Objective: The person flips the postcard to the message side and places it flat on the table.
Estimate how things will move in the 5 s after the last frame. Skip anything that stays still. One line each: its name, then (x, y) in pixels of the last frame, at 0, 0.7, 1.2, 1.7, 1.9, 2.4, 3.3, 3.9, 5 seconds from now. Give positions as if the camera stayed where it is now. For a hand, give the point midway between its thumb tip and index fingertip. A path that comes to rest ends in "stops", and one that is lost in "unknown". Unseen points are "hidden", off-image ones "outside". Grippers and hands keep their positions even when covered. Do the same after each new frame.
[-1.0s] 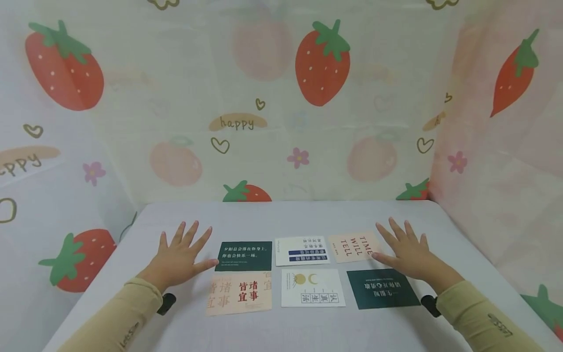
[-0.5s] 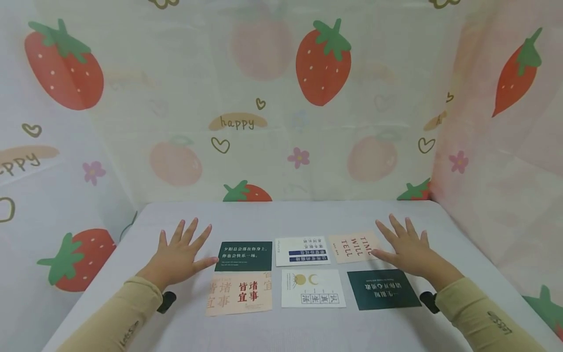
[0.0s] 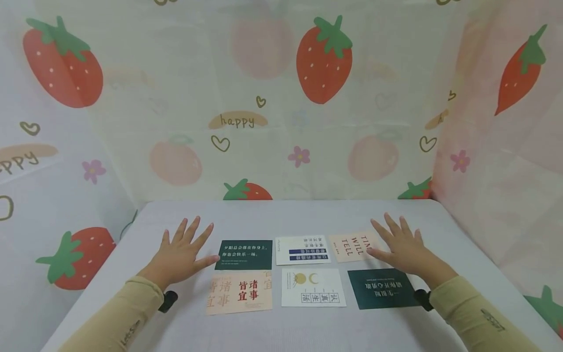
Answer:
right hand: (360, 231) (346, 232) unknown

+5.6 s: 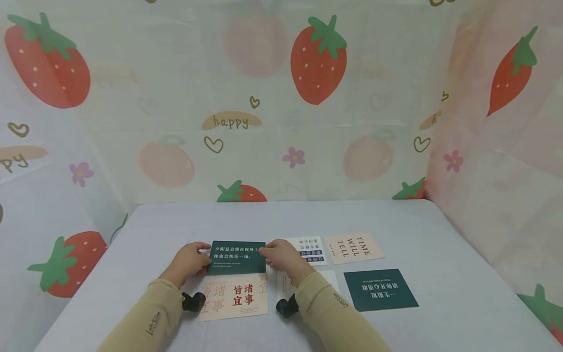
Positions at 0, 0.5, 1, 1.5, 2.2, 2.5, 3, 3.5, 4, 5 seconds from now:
dark green postcard with white text and white back: (238, 257) (238, 254) (239, 251) stops

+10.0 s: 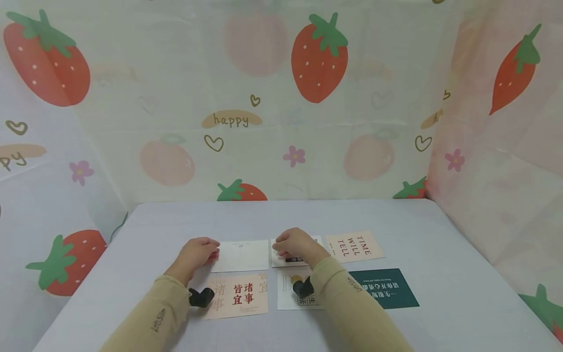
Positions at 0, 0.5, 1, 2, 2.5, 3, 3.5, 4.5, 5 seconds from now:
left hand: (219, 241) (233, 236) (247, 234) (264, 237) (266, 239) stops
right hand: (272, 240) (284, 238) (299, 235) (314, 234) stops

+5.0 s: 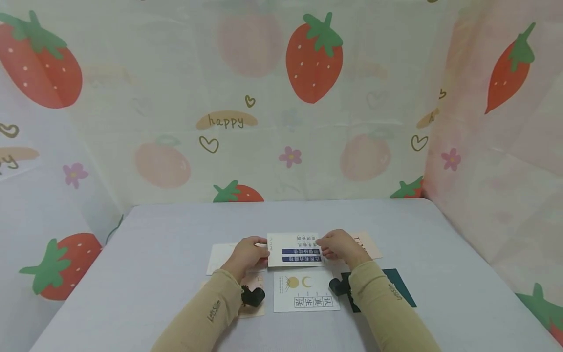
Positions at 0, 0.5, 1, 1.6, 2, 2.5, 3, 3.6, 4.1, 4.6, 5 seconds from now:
white postcard with navy blue stripes: (294, 249) (293, 249) (294, 247) (294, 245) (294, 243) stops

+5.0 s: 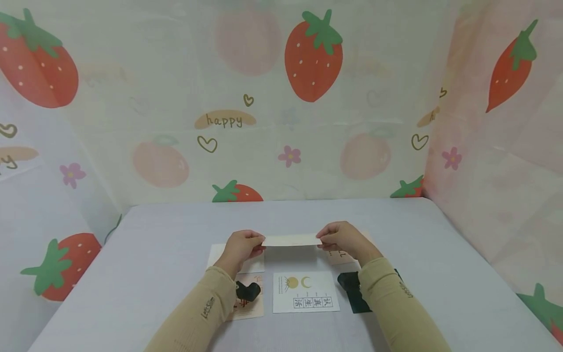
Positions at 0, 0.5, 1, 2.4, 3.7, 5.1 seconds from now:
white postcard with navy blue stripes: (291, 241) (292, 242) (291, 241) (292, 247) (294, 253) (295, 255)
left hand: (263, 234) (262, 233) (261, 236) (261, 243) (263, 247) (264, 241)
right hand: (313, 235) (312, 235) (312, 234) (314, 240) (314, 246) (318, 242)

